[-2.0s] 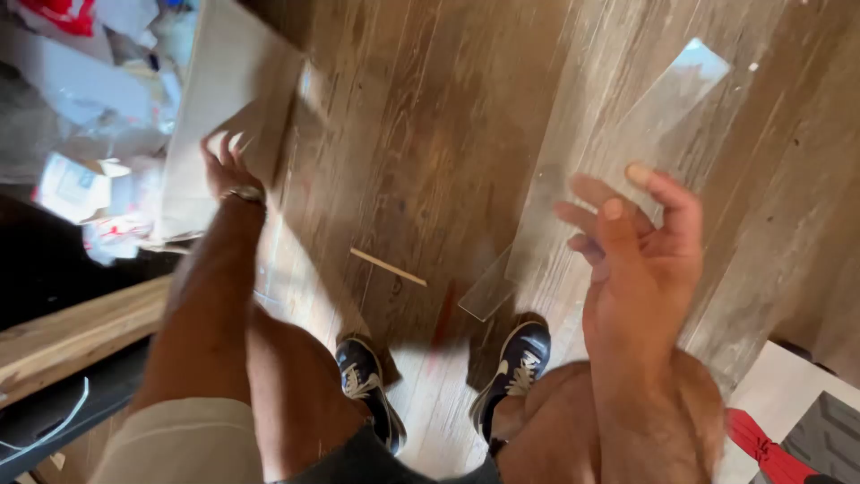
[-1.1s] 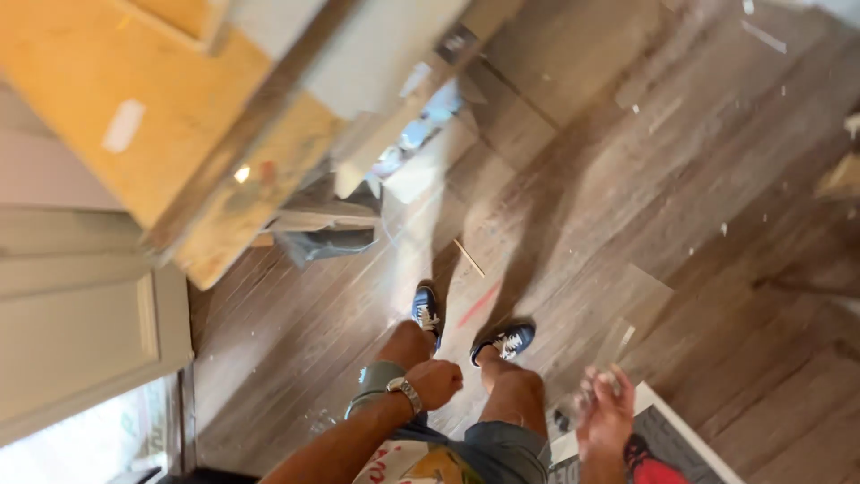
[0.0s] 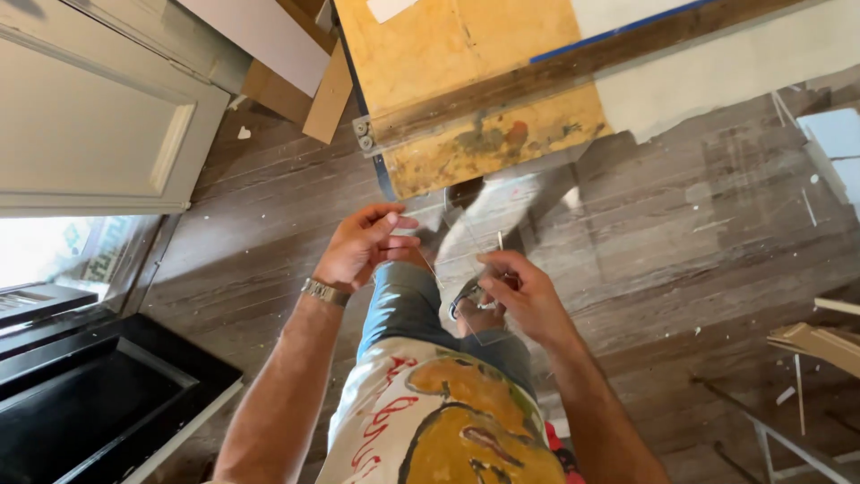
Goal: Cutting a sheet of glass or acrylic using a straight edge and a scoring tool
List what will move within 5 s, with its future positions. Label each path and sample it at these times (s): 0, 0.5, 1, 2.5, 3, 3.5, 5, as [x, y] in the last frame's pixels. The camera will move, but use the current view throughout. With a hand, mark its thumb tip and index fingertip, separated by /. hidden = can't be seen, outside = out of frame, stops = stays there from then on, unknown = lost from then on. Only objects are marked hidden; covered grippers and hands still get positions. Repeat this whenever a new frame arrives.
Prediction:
narrow clear acrylic strip: [464, 269] [240, 138] [230, 99] [577, 404] outside [847, 458] outside
large clear acrylic sheet: [726, 161] [726, 161] [726, 161] [726, 161] [726, 161] [726, 161] outside
left hand: [395, 214]/[399, 211] [172, 79]/[171, 78] [180, 48]/[179, 49] [349, 262]/[344, 268] [434, 344]/[428, 336] [679, 330]/[656, 328] outside
right hand: [483, 282]/[483, 259] [396, 200]/[397, 198] [376, 174]/[382, 162] [555, 383]/[547, 380] [670, 480]/[665, 465] [833, 465]/[827, 455] outside

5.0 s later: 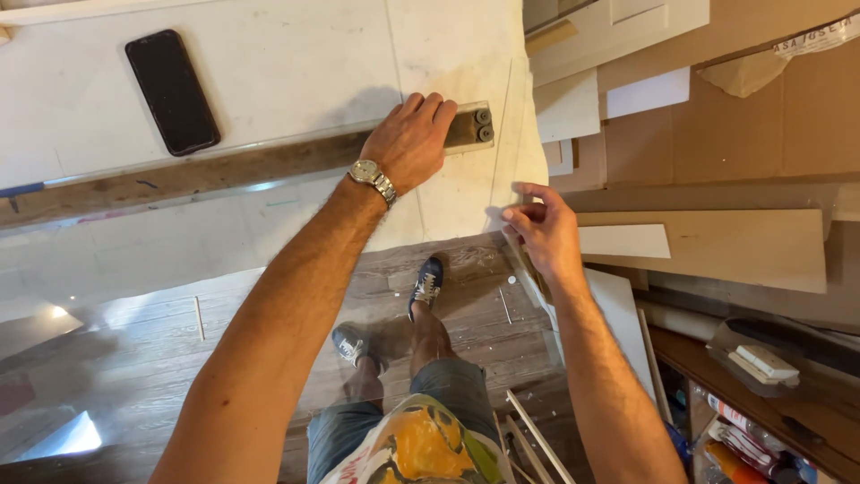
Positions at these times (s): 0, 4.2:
large clear acrylic sheet: [228, 296] [151, 322]
left hand: [436, 152]/[448, 111] outside
right hand: [504, 213]/[518, 188] [464, 222]/[465, 261]

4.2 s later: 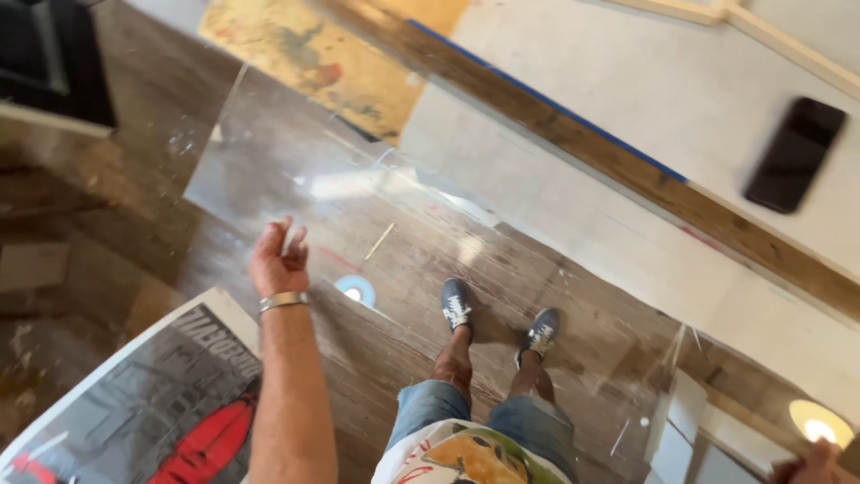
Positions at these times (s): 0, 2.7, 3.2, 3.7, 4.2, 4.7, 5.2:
large clear acrylic sheet: [517, 289] [530, 269] [629, 323] [765, 380] [819, 411] [831, 418] [849, 427]
left hand: [276, 227]/[276, 228] [321, 154]/[329, 153] [730, 303]/[752, 290] outside outside outside outside
right hand: [840, 430]/[799, 455] outside/[643, 466] outside outside outside outside outside

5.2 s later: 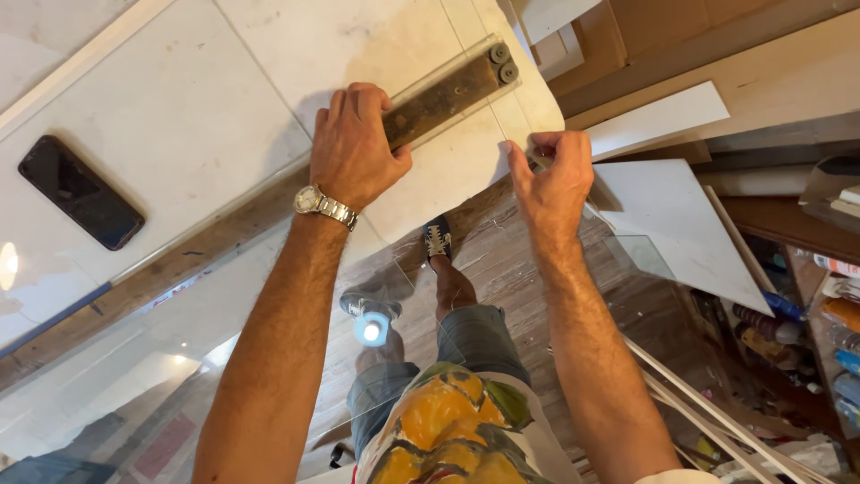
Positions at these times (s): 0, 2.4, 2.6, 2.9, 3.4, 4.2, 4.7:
large clear acrylic sheet: [269, 356] hidden hidden hidden hidden [247, 346] [247, 346]
orange spring clamp: hidden hidden hidden hidden outside [579, 472] [540, 239]

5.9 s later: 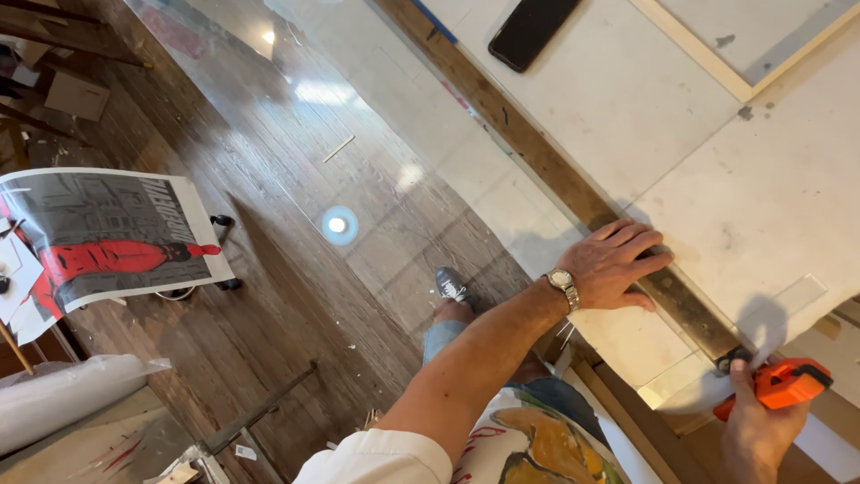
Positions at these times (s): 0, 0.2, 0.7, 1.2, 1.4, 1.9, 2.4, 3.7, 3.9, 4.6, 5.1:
large clear acrylic sheet: [403, 188] [406, 186] [408, 179] [407, 181] [400, 166] [411, 169] [408, 167] stops
orange spring clamp: [785, 383] [787, 383] [783, 387] [782, 387] [777, 382] [763, 385] [764, 384] [772, 379] stops
right hand: [741, 359]/[771, 362] [742, 361]/[772, 360] [742, 364]/[770, 363] [740, 361]/[768, 361] [735, 360]/[768, 359] [719, 363]/[752, 363] [720, 363]/[756, 365] [729, 357]/[756, 356] stops

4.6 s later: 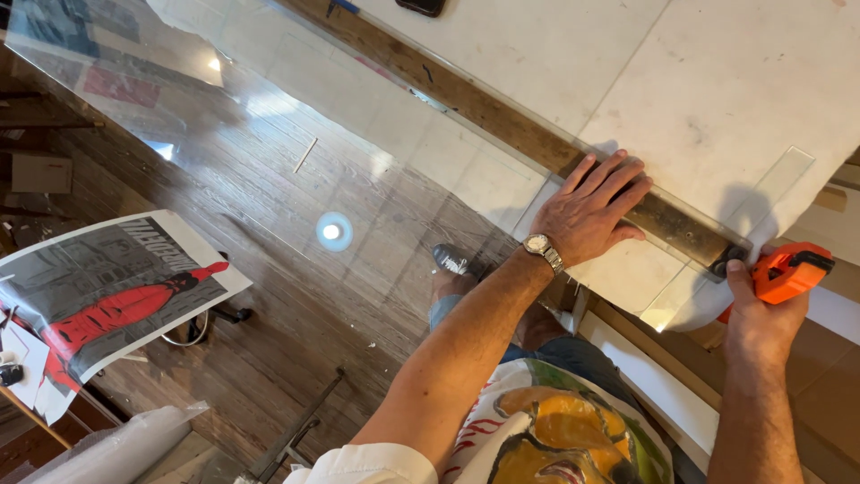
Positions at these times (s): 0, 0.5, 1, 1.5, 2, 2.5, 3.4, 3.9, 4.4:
large clear acrylic sheet: [360, 159] [365, 158] [368, 152] [369, 146] [368, 146] [378, 142] [400, 141] stops
orange spring clamp: [787, 273] [790, 275] [786, 276] [789, 270] [791, 270] [795, 276] [755, 324] [724, 351] [732, 344]
left hand: [645, 237]/[648, 183] [645, 235]/[651, 182] [645, 237]/[647, 186] [642, 225]/[659, 175] [643, 222]/[656, 171] [644, 222]/[659, 171] [651, 225]/[666, 174] stops
right hand: [736, 263]/[765, 255] [737, 262]/[762, 255] [733, 265]/[759, 257] [740, 254]/[763, 250] [741, 253]/[760, 250] [752, 259]/[759, 254] [727, 341]/[722, 326] [709, 371]/[696, 361] [700, 362]/[695, 371]

